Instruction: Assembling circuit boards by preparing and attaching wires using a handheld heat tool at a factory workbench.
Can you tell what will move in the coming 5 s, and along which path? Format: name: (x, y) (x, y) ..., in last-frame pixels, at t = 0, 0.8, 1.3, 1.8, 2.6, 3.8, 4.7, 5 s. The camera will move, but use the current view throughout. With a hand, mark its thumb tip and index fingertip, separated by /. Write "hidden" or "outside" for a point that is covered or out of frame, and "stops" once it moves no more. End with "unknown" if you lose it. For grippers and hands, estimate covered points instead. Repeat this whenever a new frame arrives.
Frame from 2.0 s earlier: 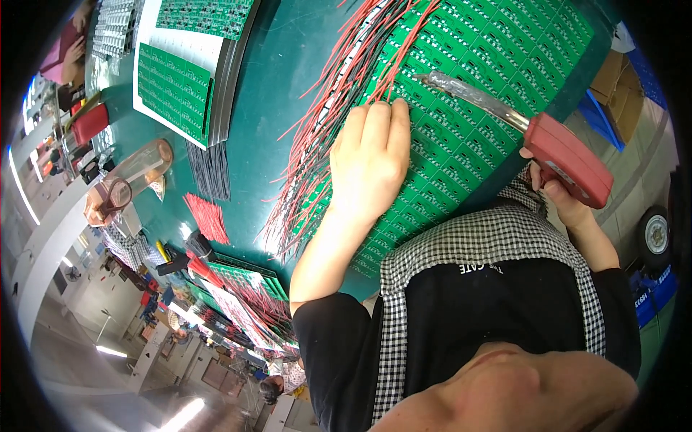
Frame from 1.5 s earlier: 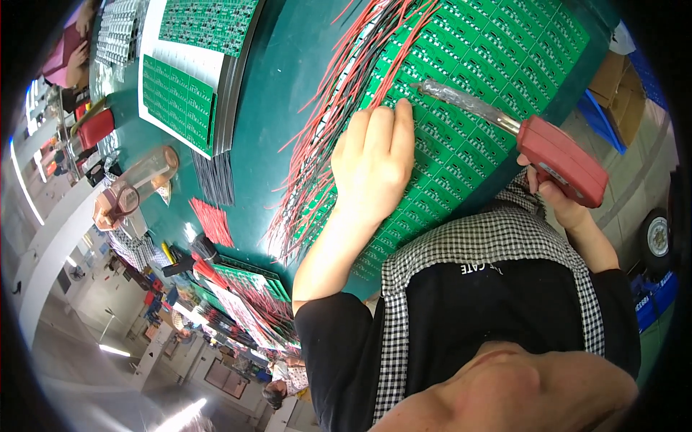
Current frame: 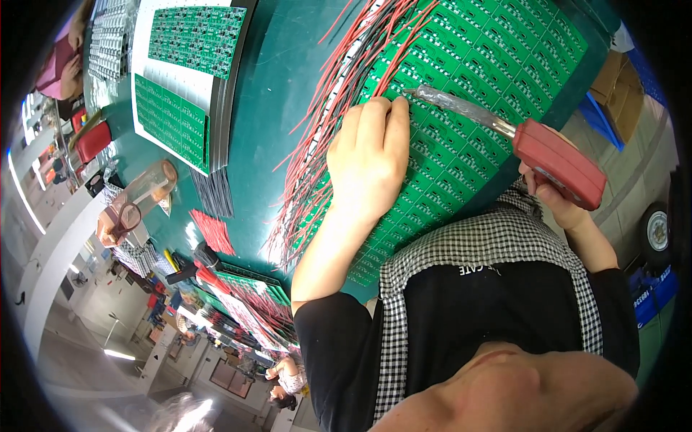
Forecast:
red soldering gun: (548, 159) (544, 153) (539, 157) (552, 153) (560, 149) (549, 147) (565, 137) (562, 139)
left hand: (394, 126)/(397, 100) (386, 129)/(391, 104) (386, 128)/(396, 104) (391, 130)/(392, 101) (404, 116)/(406, 85) (389, 117)/(402, 93) (407, 107)/(414, 78) (409, 105)/(410, 75)
right hand: (535, 191)/(531, 123) (540, 190)/(529, 119) (530, 188)/(527, 122) (543, 190)/(531, 121) (544, 180)/(538, 116) (539, 180)/(530, 112) (554, 174)/(541, 127) (554, 171)/(542, 109)

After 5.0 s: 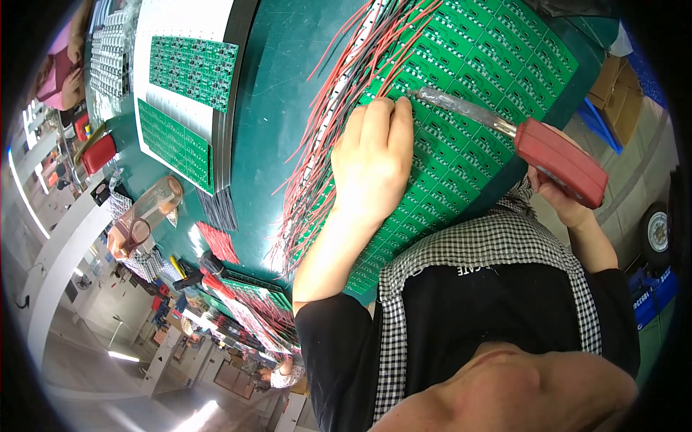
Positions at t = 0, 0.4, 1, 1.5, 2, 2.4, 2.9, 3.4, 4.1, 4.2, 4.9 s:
red soldering gun: (550, 158) (560, 159) (548, 159) (560, 155) (568, 146) (563, 147) (553, 154) (572, 151) (557, 136) stops
left hand: (398, 128)/(399, 100) (394, 129)/(401, 106) (395, 132)/(397, 102) (397, 132)/(398, 102) (395, 120)/(400, 102) (408, 108)/(409, 88) (405, 108)/(406, 85) (404, 108)/(407, 85) (397, 110)/(402, 84) (399, 112)/(404, 85) (407, 111)/(407, 86)
right hand: (539, 190)/(532, 126) (546, 195)/(540, 122) (538, 193)/(531, 120) (551, 190)/(541, 119) (555, 183)/(540, 131) (551, 182)/(540, 138) (538, 180)/(540, 118) (563, 186)/(547, 126) (546, 164)/(536, 127) (546, 165)/(536, 128) (549, 175)/(538, 125)

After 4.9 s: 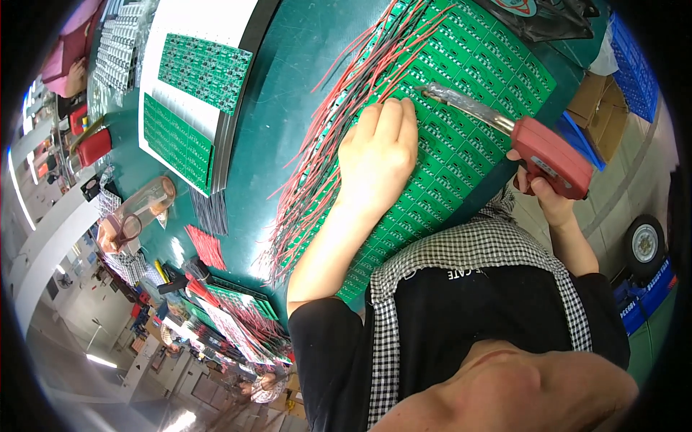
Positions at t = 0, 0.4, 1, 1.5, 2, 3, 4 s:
red soldering gun: (543, 153) (543, 155) (554, 151) (570, 154) (574, 175) (584, 190) (565, 194)
small bunch of short black wires: hidden hidden hidden hidden hidden (205, 200) (411, 270)
left hand: (403, 126)/(404, 103) (404, 127)/(403, 103) (399, 126)/(405, 101) (396, 134)/(393, 119) (211, 211)/(200, 207) (202, 195)/(202, 192) (419, 262)/(426, 248)
right hand: (532, 186)/(523, 141) (530, 187)/(520, 146) (543, 182)/(533, 135) (554, 182)/(548, 141) (555, 193)/(553, 161) (566, 206)/(573, 174) (534, 211)/(551, 175)

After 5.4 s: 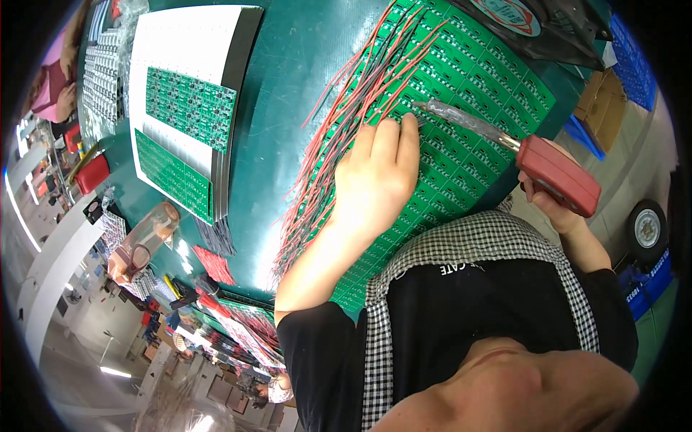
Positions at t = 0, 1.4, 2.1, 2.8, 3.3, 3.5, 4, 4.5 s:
red soldering gun: (549, 171) (545, 178) (563, 172) (561, 164) (554, 165) (552, 166) (560, 164) (563, 156)
left hand: (397, 147)/(403, 117) (398, 147)/(403, 117) (397, 147)/(401, 118) (408, 127)/(414, 100) (411, 125)/(412, 99) (410, 126)/(412, 99) stops
right hand: (532, 201)/(529, 136) (527, 202)/(534, 146) (545, 200)/(545, 134) (547, 193)/(544, 128) (540, 192)/(537, 130) (539, 192)/(538, 134) (544, 196)/(541, 127) (551, 189)/(544, 124)

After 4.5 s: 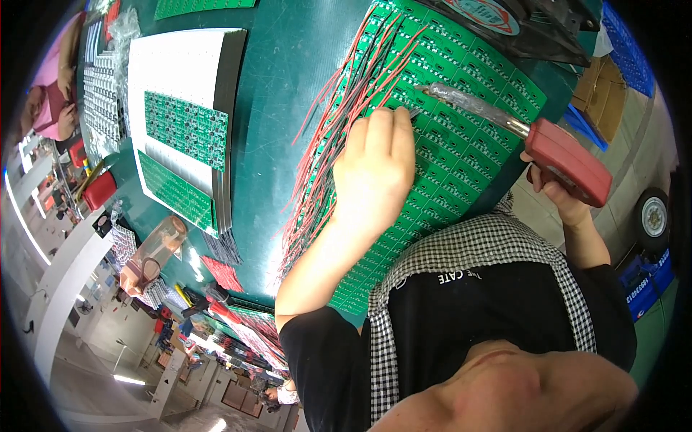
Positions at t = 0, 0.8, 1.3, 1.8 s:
left hand: (396, 140)/(396, 109) (404, 120)/(406, 92) stops

